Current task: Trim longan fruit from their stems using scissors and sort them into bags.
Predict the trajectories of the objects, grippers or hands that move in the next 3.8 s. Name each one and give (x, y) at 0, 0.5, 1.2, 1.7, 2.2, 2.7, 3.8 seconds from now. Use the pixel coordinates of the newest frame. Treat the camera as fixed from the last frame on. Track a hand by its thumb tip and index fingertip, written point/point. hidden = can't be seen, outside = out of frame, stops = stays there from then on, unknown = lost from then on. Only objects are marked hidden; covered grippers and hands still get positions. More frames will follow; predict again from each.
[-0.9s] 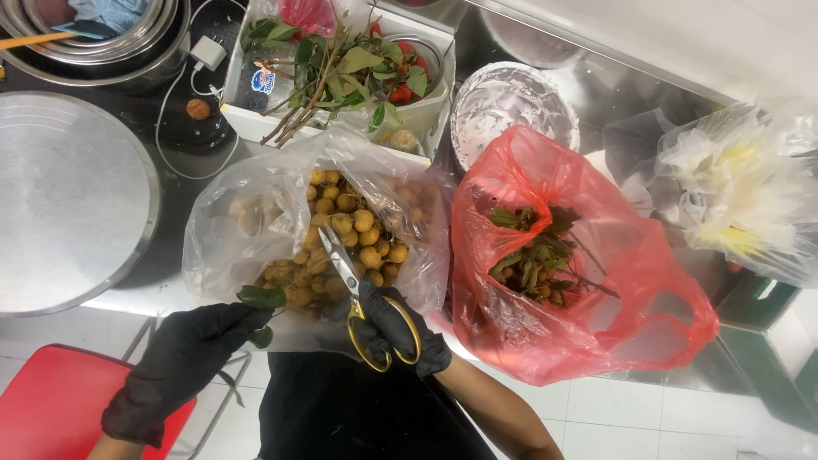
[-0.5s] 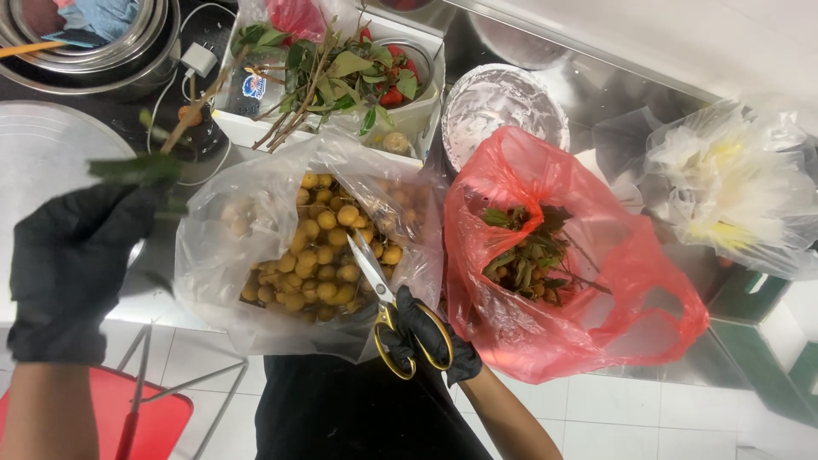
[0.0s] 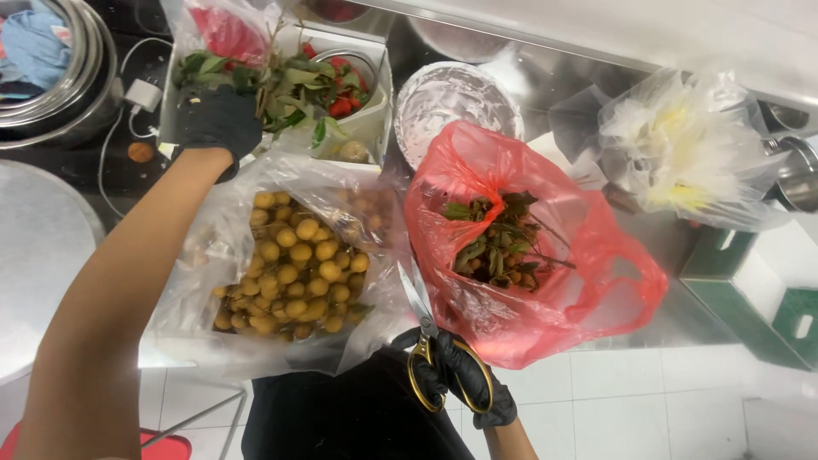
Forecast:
gold-handled scissors: (429, 332) (569, 314) (620, 339) (570, 318) (622, 368) (518, 380) (350, 320)
longan bunch on a leafy branch: hidden (517, 243) (516, 240) (533, 237) (669, 196) (483, 270) (277, 260)
left hand: (254, 117)/(249, 107) (498, 224)/(484, 211) (549, 229)/(536, 228) (514, 179)/(522, 187) (596, 135)/(613, 137) (460, 214)/(482, 188) (303, 363)/(325, 327)
right hand: (443, 336)/(401, 345) (582, 311)/(545, 299) (633, 344)/(607, 323) (581, 322)/(541, 314) (630, 381)/(583, 357) (568, 422)/(511, 379) (353, 341)/(348, 345)

